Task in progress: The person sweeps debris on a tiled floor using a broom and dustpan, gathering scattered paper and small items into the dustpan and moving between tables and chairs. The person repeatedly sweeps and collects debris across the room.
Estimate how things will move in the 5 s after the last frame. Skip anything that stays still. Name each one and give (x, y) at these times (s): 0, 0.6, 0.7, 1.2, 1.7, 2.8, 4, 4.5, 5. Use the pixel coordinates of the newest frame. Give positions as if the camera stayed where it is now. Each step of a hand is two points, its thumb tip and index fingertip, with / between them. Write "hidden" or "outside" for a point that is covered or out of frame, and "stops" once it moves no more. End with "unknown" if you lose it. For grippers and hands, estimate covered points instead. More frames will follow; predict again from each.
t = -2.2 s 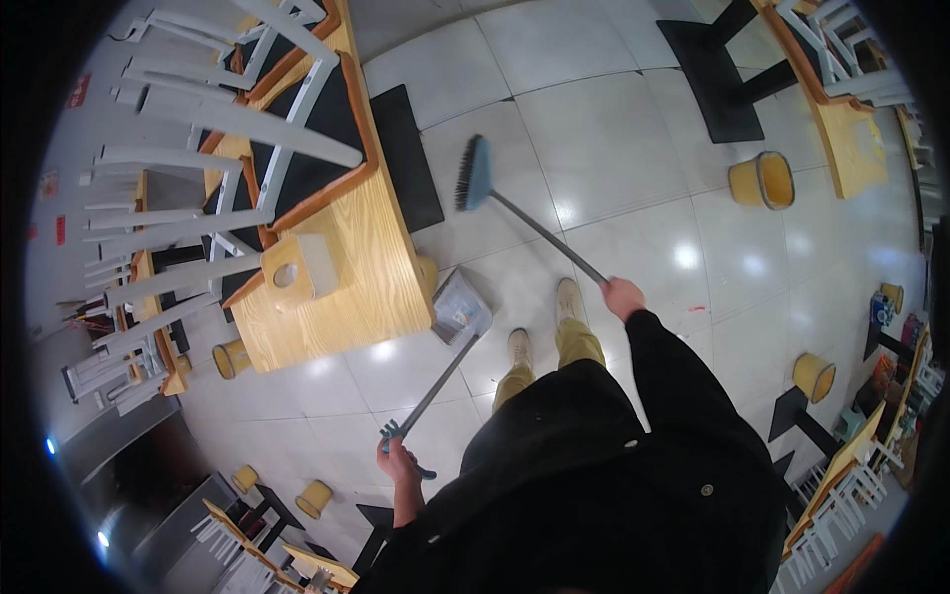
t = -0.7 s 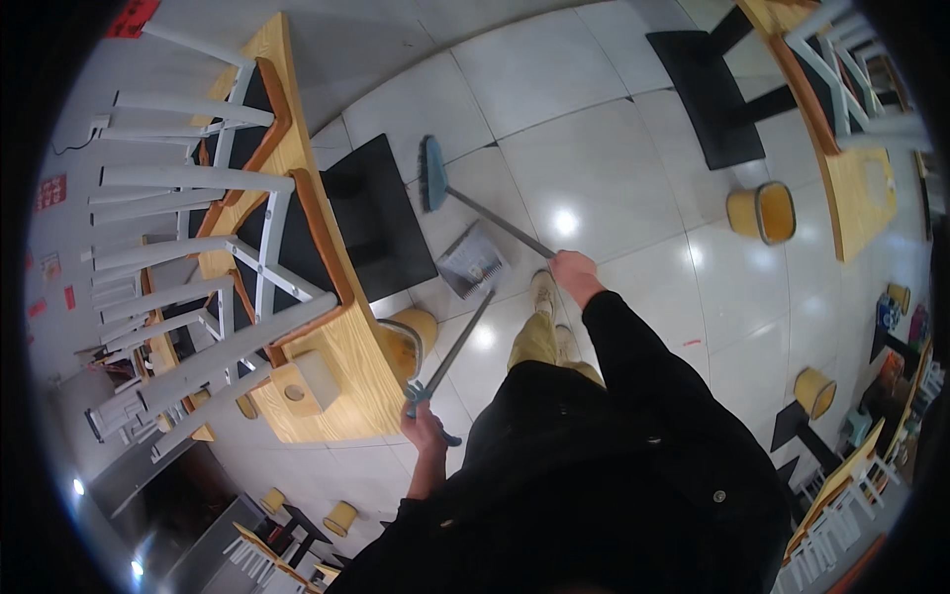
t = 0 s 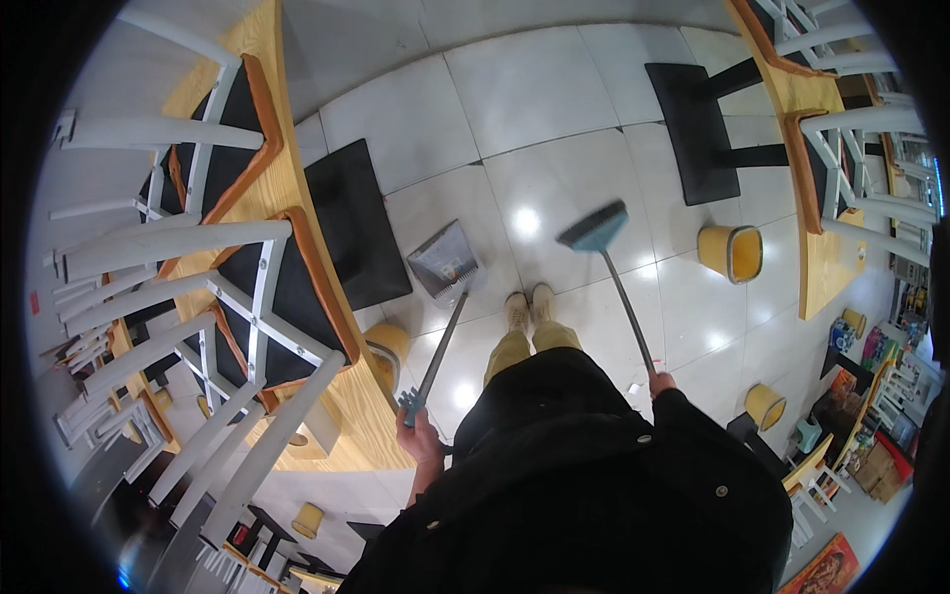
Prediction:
teal broom with gray handle: (610, 266) (427, 127) (399, 115) (557, 120) (660, 126) (622, 43) (607, 91) (675, 199) (652, 87)
gray long-handled dustpan: (445, 260) (421, 190) (421, 183) (428, 151) (463, 62) (483, 32) (523, 34) (535, 45) (564, 50)
left hand: (419, 408)/(414, 402) (401, 338)/(395, 339) (400, 330)/(393, 332) (390, 298)/(385, 299) (381, 156)/(370, 156) (368, 71)/(353, 79) (402, 24)/(393, 28) (425, 33)/(408, 33) (462, 10)/(447, 11)
right hand: (647, 370)/(653, 383) (524, 181)/(533, 188) (483, 149)/(493, 155) (625, 218)/(631, 235) (678, 247)/(675, 263) (626, 99)/(628, 107) (635, 182)/(631, 190) (666, 311)/(662, 321) (653, 160)/(647, 172)

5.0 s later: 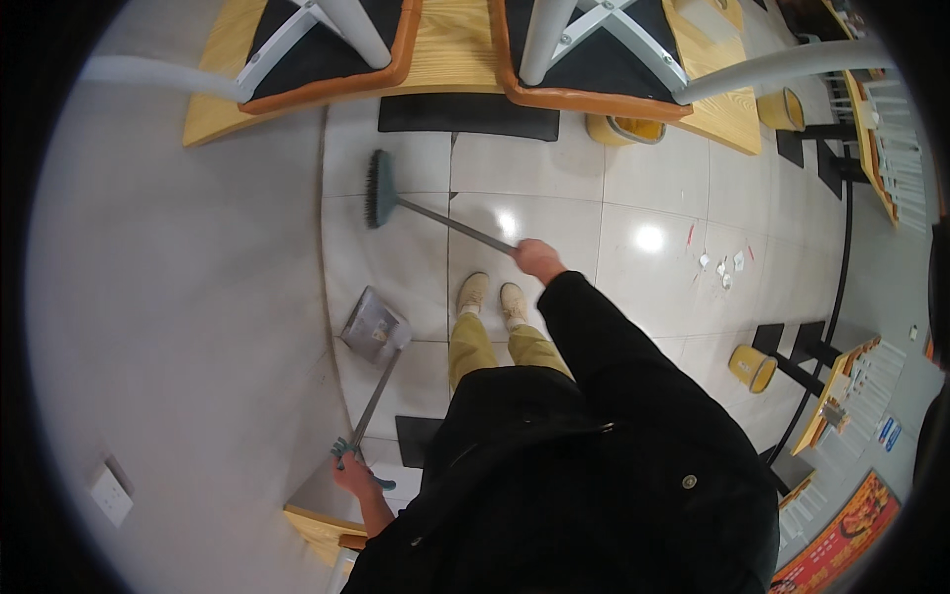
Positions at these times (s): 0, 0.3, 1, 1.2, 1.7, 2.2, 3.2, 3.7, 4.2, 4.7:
teal broom with gray handle: (423, 212) (573, 224) (620, 210) (626, 194) (619, 214) (623, 210) (665, 253) (596, 260) (650, 260) (599, 257)
gray long-handled dustpan: (376, 328) (373, 296) (399, 267) (403, 264) (411, 265) (422, 276) (499, 254) (519, 252) (498, 254) (480, 234)
yellow wastebasket with gray rim: (625, 129) (625, 129) (631, 131) (632, 126) (636, 113) (639, 102) stops
left hand: (346, 452)/(341, 448) (330, 433)/(323, 428) (318, 403)/(306, 396) (321, 405)/(313, 399) (329, 408)/(318, 401) (325, 402)/(311, 394) (362, 391)/(343, 378) (372, 376)/(352, 363) (360, 362)/(335, 349) (330, 333)/(313, 321)
right hand: (511, 251)/(521, 258) (634, 317)/(635, 332) (625, 278)/(618, 289) (631, 257)/(623, 269) (637, 307)/(632, 323) (640, 290)/(636, 305) (675, 337)/(671, 353) (621, 360)/(617, 360) (640, 353)/(634, 361) (573, 350)/(564, 356)

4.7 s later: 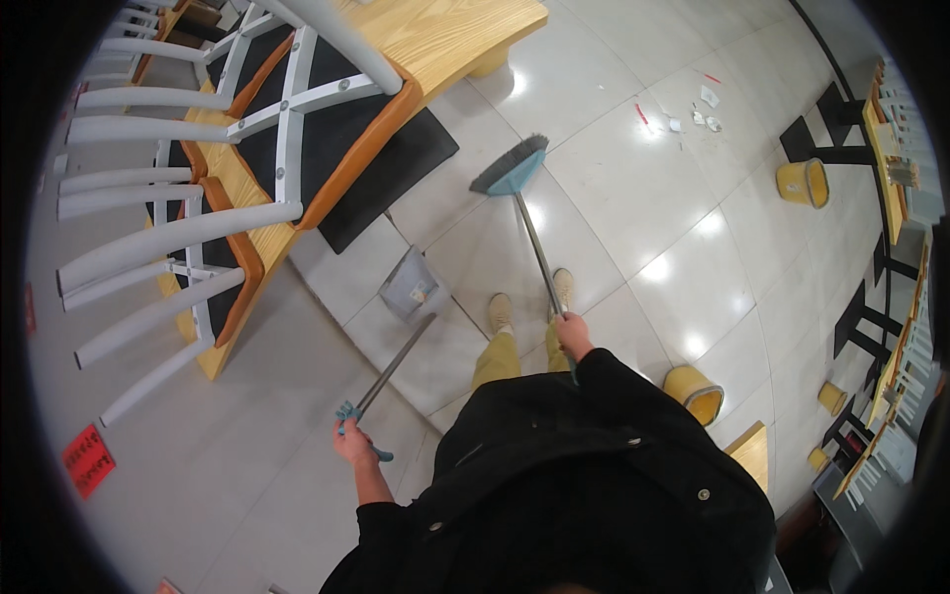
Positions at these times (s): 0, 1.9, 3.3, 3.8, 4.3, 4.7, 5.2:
teal broom with gray handle: (527, 223) (526, 244) (667, 124) (596, 84) (669, 60) (696, 121) (725, 111)
gray long-handled dustpan: (413, 287) (419, 285) (537, 153) (507, 142) (535, 116) (583, 99) (615, 87)
left hand: (351, 418)/(343, 416) (355, 414)/(345, 411) (428, 274)/(409, 271) (427, 251)/(409, 253) (442, 220)/(422, 223) (519, 194)/(490, 198) (565, 162)/(529, 165)
right hand: (559, 315)/(559, 323) (630, 285)/(636, 285) (743, 175)/(742, 178) (670, 106)/(673, 110) (747, 120)/(751, 128) (759, 144)/(762, 149) (792, 155)/(794, 160)

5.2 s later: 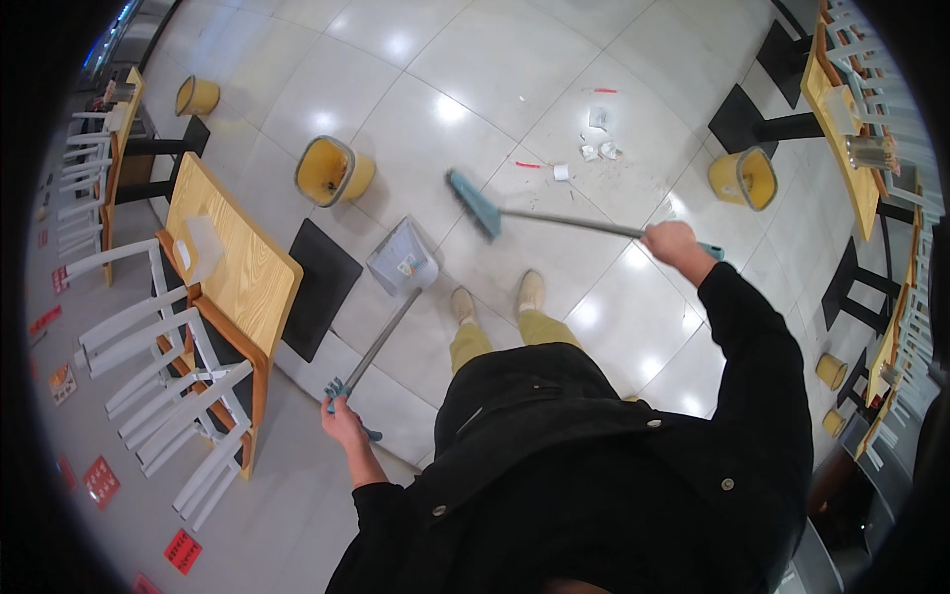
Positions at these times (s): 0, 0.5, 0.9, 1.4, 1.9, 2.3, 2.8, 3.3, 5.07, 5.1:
teal broom with gray handle: (540, 217) (605, 177) (592, 223) (584, 303) (601, 299) (604, 296) (612, 293) (680, 328) (689, 359) (690, 361)
gray long-handled dustpan: (402, 258) (419, 238) (431, 231) (433, 236) (450, 228) (456, 220) (459, 223) (458, 230) (466, 222) (466, 223)
left hand: (342, 397)/(331, 394) (350, 360)/(339, 356) (352, 324)/(344, 320) (342, 305)/(336, 300) (342, 293)/(337, 291) (343, 292)/(334, 289) (354, 289)/(344, 285) (359, 287)/(351, 282) (380, 281)/(369, 276) (382, 282)/(371, 277)
right hand: (645, 240)/(655, 239) (683, 196)/(684, 197) (674, 311)/(682, 318) (598, 401)/(596, 412) (602, 398)/(603, 404) (607, 400)/(608, 408) (631, 400)/(632, 405) (677, 443)/(680, 442) (705, 451)/(708, 458) (701, 451)/(703, 459)

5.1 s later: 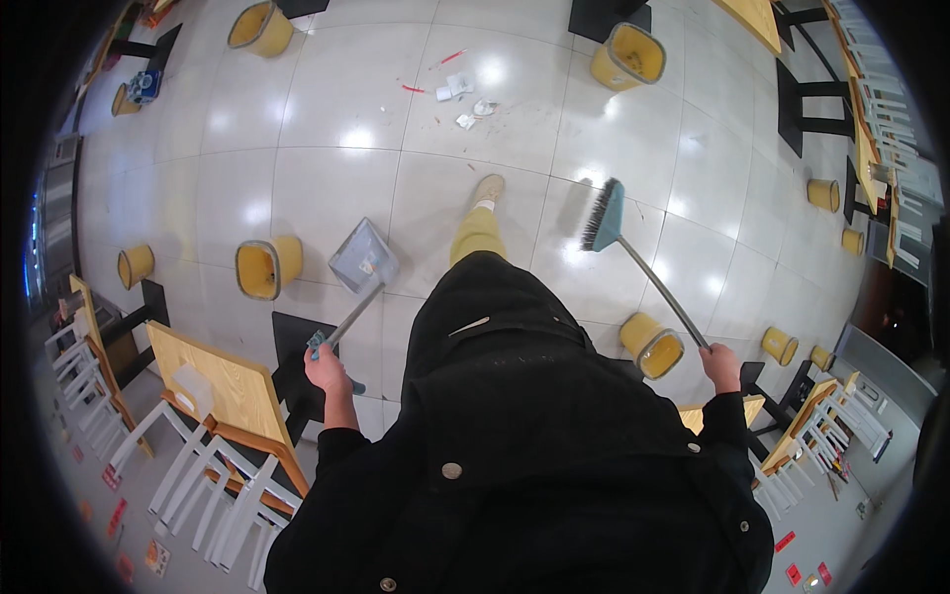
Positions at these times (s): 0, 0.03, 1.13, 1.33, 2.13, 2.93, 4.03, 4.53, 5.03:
teal broom with gray handle: (641, 264) (644, 266) (615, 281) (613, 265) (518, 120) (449, 87) (470, 113) (522, 116) (519, 181)
gray long-handled dustpan: (364, 258) (363, 259) (374, 228) (366, 216) (362, 180) (380, 168) (369, 191) (372, 191) (385, 183)
thin red wrapper: (414, 89) (414, 89) (414, 89) (414, 89) (414, 89) (409, 93) (437, 107) (437, 107) (420, 152)
white paper scrap: (460, 83) (460, 83) (460, 83) (460, 83) (460, 83) (460, 83) (460, 83) (473, 108) (449, 160)
crumpled white paper: (465, 120) (465, 120) (465, 120) (465, 120) (465, 120) (465, 120) hidden hidden (411, 160)
crumpled white paper: (484, 108) (484, 108) (484, 108) (484, 108) (484, 108) (484, 108) (484, 108) (489, 116) (476, 165)
left hand: (321, 344)/(315, 344) (323, 344)/(316, 343) (310, 328)/(300, 324) (301, 314)/(291, 309) (293, 301)/(288, 289) (324, 303)/(318, 286) (317, 314)/(313, 297) (327, 302)/(325, 285) (339, 271)/(338, 253)
right hand: (702, 348)/(710, 353) (699, 349)/(707, 355) (630, 334)/(631, 341) (619, 314)/(621, 321) (550, 185)/(553, 166) (522, 131)/(510, 119) (596, 115)/(568, 110) (587, 175)/(575, 154) (583, 259)/(576, 235)

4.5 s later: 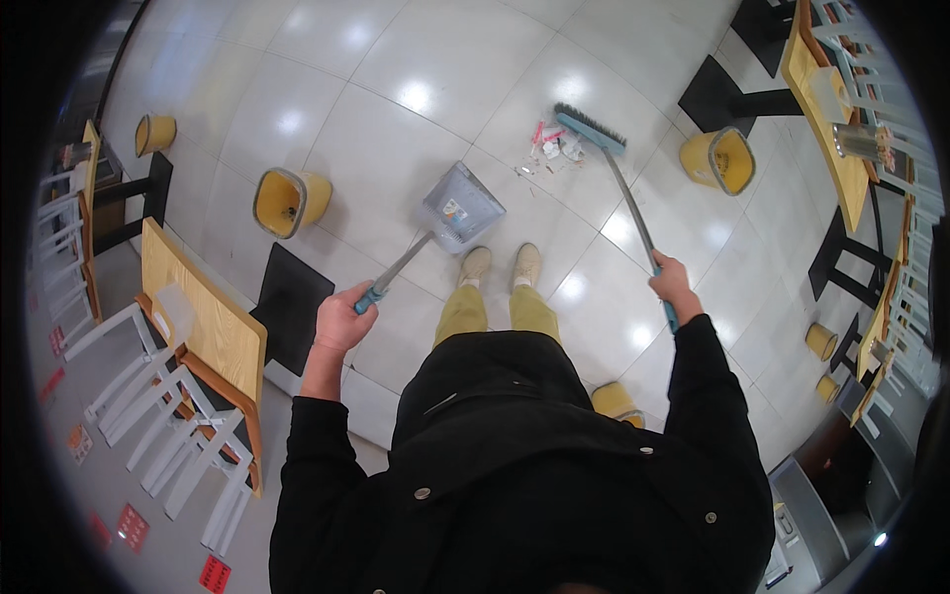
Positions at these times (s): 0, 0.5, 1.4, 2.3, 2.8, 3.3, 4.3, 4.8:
teal broom with gray handle: (625, 192) (595, 254) (591, 248) (558, 255) (585, 267) (551, 259) (542, 257) (561, 248)
gray long-handled dustpan: (462, 208) (484, 211) (490, 217) (488, 205) (479, 217) (458, 223) (427, 249) (371, 268)
thin red wrapper: (549, 140) (523, 186) (502, 173) hidden hidden hidden hidden hidden
white paper scrap: (568, 143) (526, 185) (512, 189) (491, 211) (480, 223) (471, 225) (456, 233) (416, 210)
crumpled white paper: (574, 153) (543, 196) (495, 205) hidden hidden hidden hidden hidden
left hand: (371, 305)/(373, 284) (399, 283)/(403, 261) (414, 277)/(415, 264) (421, 280)/(423, 259) (407, 290)/(409, 272) (387, 298)/(389, 282) (365, 330)/(353, 325) (342, 419)/(336, 416)
right hand: (656, 278)/(654, 251) (620, 352)/(621, 325) (610, 347)/(615, 318) (612, 359)/(606, 328) (586, 352)/(590, 331) (590, 366)/(591, 338) (610, 371)/(607, 338) (608, 300)/(605, 283)

